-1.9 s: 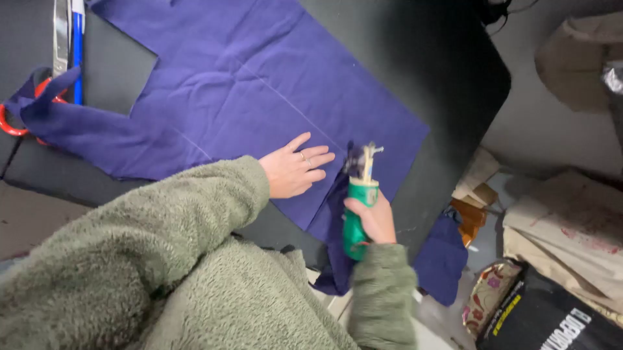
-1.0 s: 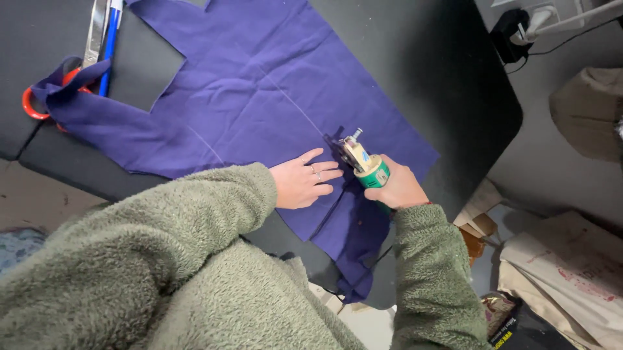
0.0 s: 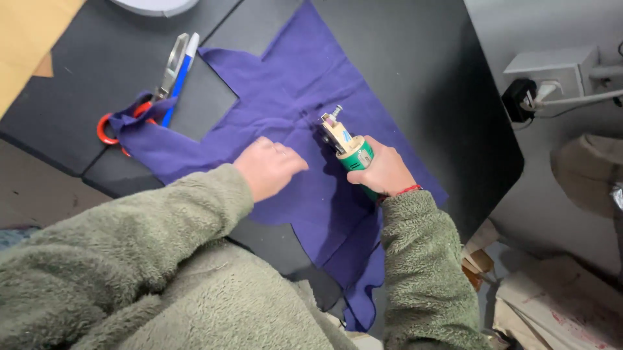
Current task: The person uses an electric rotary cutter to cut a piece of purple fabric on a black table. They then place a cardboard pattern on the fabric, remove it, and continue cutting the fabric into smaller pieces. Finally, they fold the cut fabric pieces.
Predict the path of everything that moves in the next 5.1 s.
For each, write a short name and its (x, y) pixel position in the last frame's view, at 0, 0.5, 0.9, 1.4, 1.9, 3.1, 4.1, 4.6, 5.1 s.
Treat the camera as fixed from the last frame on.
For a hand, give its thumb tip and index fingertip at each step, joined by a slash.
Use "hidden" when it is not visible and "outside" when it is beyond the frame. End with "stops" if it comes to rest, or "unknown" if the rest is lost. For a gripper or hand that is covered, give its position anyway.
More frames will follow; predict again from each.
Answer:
green electric rotary cutter: (352, 154) (342, 126) (324, 100) (319, 98) (389, 271) (376, 239) (335, 215) (322, 229) (309, 249)
left hand: (288, 180)/(302, 176) (279, 141)/(287, 118) (279, 142)/(287, 115) (281, 142)/(287, 115) (311, 262)/(319, 250) (313, 267)/(323, 256) (319, 267)/(328, 259) (258, 249)/(264, 247) (255, 219)/(272, 207)
right hand: (350, 177)/(354, 146) (338, 152)/(344, 120) (320, 125)/(325, 95) (306, 123)/(322, 82) (389, 291)/(389, 259) (379, 259)/(378, 234) (340, 237)/(338, 207) (325, 251)/(324, 218) (294, 261)/(306, 235)

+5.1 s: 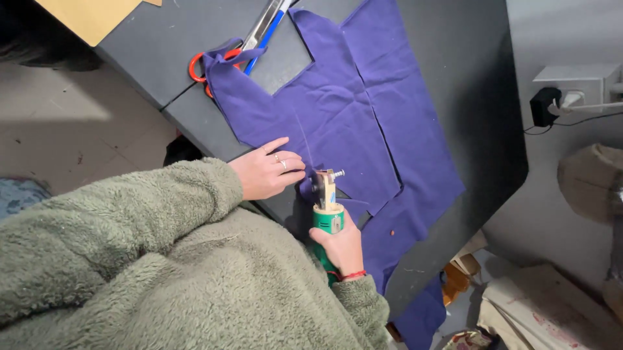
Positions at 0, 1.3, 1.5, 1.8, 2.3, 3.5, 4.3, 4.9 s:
green electric rotary cutter: (328, 222) (326, 137) (318, 120) (318, 160) (261, 157) (272, 130) (306, 104) (319, 104)
left hand: (283, 183)/(302, 173) (280, 179)/(300, 171) (277, 175)/(295, 169) (234, 96)/(255, 87) (224, 102)/(235, 94) (283, 65)/(305, 62) (283, 59)/(305, 56) (276, 60)/(301, 40)
right hand: (313, 230)/(327, 209) (317, 154)/(329, 128) (310, 139)/(324, 113) (302, 168)/(314, 144) (255, 135)/(268, 142) (276, 106)/(279, 115) (310, 80)/(311, 88) (311, 91)/(326, 94)

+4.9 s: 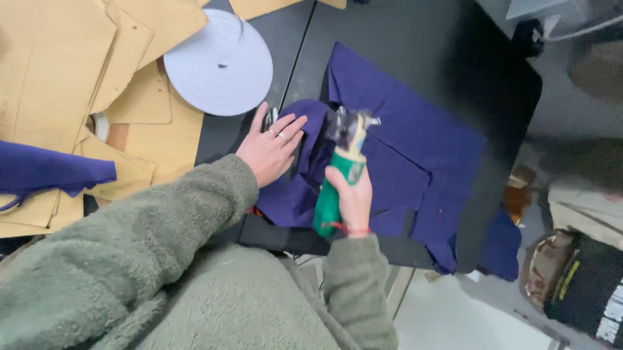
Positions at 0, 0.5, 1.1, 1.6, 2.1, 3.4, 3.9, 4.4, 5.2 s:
green electric rotary cutter: (341, 171) (364, 313) (370, 309) (375, 310) (365, 292) (465, 327) (453, 290) (368, 268) (459, 328)
long purple fabric offcut: (287, 194) (273, 191) (277, 197) (280, 194) (290, 210) (258, 205) (258, 205) (258, 205) (280, 222)
small hooked purple fabric scrap: (307, 117) (286, 112) (286, 112) (286, 112) (286, 112) (317, 129) hidden hidden hidden
triangular purple fabric scrap: (391, 222) (391, 222) (391, 222) (391, 222) (391, 222) (391, 222) (362, 242) outside hidden
left hand: (290, 157)/(299, 132) (309, 236)/(319, 228) (309, 242)/(329, 237) (304, 247)/(318, 245) (287, 227)/(293, 200) (328, 166)/(327, 165) (330, 242)/(333, 234) outside (251, 203)/(240, 178)
right hand: (330, 169)/(340, 156) (342, 301)/(348, 287) (334, 275)/(344, 262) (337, 269)/(348, 252) (336, 234)/(346, 208) (415, 271)/(425, 260) (392, 245)/(418, 244) (360, 211)/(376, 201) (417, 249)/(444, 252)

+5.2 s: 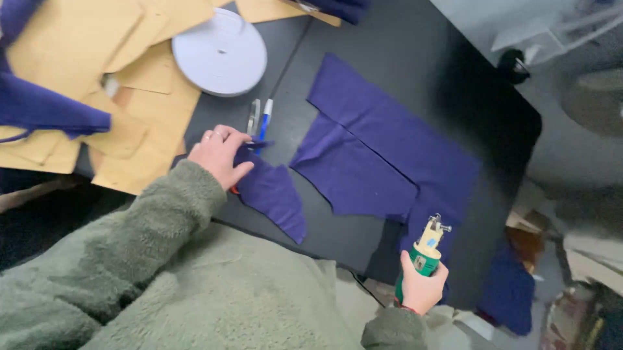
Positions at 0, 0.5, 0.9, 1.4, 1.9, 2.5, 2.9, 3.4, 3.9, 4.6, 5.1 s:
green electric rotary cutter: (422, 259) (474, 286) (481, 277) (444, 273) stops
shaped purple fabric panel: (352, 175) (352, 175) (352, 175) (352, 175) (348, 178) (322, 165) (318, 168) (315, 160) stops
long purple fabric offcut: (271, 192) (268, 210) (249, 181) (42, 56) (22, 64) outside outside stops
blue pen with white cap: (264, 126) (264, 126) (264, 126) (264, 126) (264, 126) (264, 126) (264, 126) (241, 142) (263, 145) (314, 185) (319, 191)
masking tape roll: hidden hidden hidden (83, 84) (83, 84) (83, 84) (83, 84) (83, 84) (68, 87) (229, 193) (231, 196)
left hand: (247, 164)/(241, 139) (270, 204)/(279, 182) (242, 186)/(238, 171) (34, 82)/(7, 47) (307, 155)/(303, 131) (320, 173)/(318, 139) (241, 222)/(253, 200) (142, 159)/(133, 147) (66, 103)/(45, 91) (224, 208)/(219, 204) (231, 212)/(225, 206)
right hand: (406, 255)/(434, 264) (452, 287)/(480, 301) (457, 276)/(487, 293) (427, 242)/(430, 239) (421, 241)/(425, 239) (368, 199)/(357, 195) (339, 180)/(366, 158) (234, 148)/(244, 159) (255, 156)/(257, 162) (259, 172)/(268, 186) (262, 173)/(267, 192)

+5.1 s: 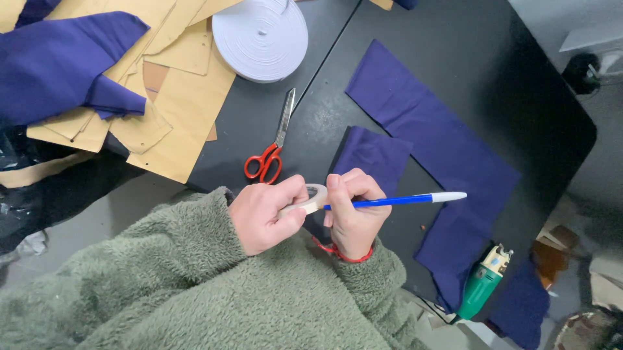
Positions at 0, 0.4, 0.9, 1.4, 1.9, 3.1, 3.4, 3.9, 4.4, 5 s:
large purple fabric piece: (456, 156) (456, 156) (456, 156) (456, 156) (456, 156) (456, 156) (455, 165) (391, 170) (374, 181) (374, 181)
shaped purple fabric panel: (375, 158) (375, 158) (375, 158) (375, 158) (356, 164) hidden hidden outside stops
long purple fabric offcut: (63, 63) (63, 63) (63, 63) (63, 63) (63, 63) hidden hidden hidden outside outside
blue pen with white cap: (394, 201) (369, 238) (331, 230) (358, 211) (376, 172) (467, 251) stops
masking tape roll: (304, 199) (294, 184) (281, 170) (190, 90) (135, 94) stops
small masking tape label: hidden hidden (311, 178) (332, 175) hidden hidden hidden hidden outside outside
left hand: (302, 215)/(293, 208) (299, 206)/(291, 196) (305, 183)/(298, 170) (218, 106)/(221, 95) (330, 160)/(311, 140) (340, 75)/(321, 43) (345, 83)/(333, 59) (242, 110)/(231, 100) (144, 52)/(125, 30) outside
right hand: (334, 178)/(338, 197) (339, 183)/(336, 173) (317, 181)/(322, 176) (347, 181)/(348, 180) (369, 174)/(393, 173) (389, 229)/(401, 229) (395, 249)/(408, 243) (391, 281)/(393, 278) (380, 216)/(382, 207) (346, 200)/(345, 189)

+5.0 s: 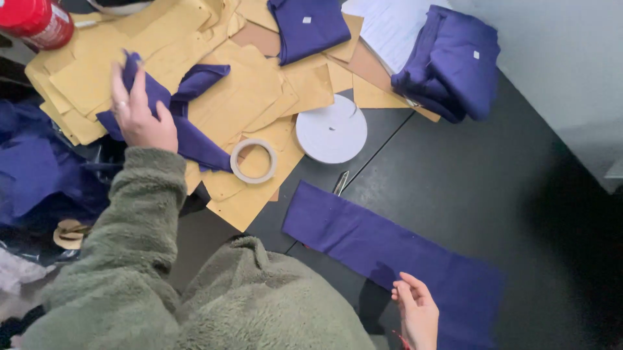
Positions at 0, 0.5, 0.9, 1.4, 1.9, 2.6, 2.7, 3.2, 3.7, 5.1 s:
long purple fabric offcut: (148, 102) (155, 122) (155, 122) (155, 122) (155, 122) (155, 122) (155, 122) (155, 122) hidden hidden
curved tan cardboard pattern: (243, 92) (221, 94) (204, 80) (215, 94) (213, 90) (223, 94) (233, 97) (222, 97) (346, 163) (459, 283)
left hand: (161, 107)/(152, 82) (231, 121)/(229, 99) (198, 117)/(180, 112) (235, 145)/(219, 122) (209, 135)/(204, 141) (194, 127)/(191, 126) (205, 137)/(205, 136) (209, 147)/(205, 141) (315, 201)/(318, 195) (411, 250)/(409, 238)
right hand: (402, 287)/(402, 276) (399, 292)/(398, 281) (394, 290)/(393, 280) (393, 291)/(391, 280) (394, 288)/(392, 278) (393, 288)/(392, 278) (394, 288)/(392, 278) (395, 288)/(393, 278) (395, 289)/(389, 282) (478, 321)/(474, 329)

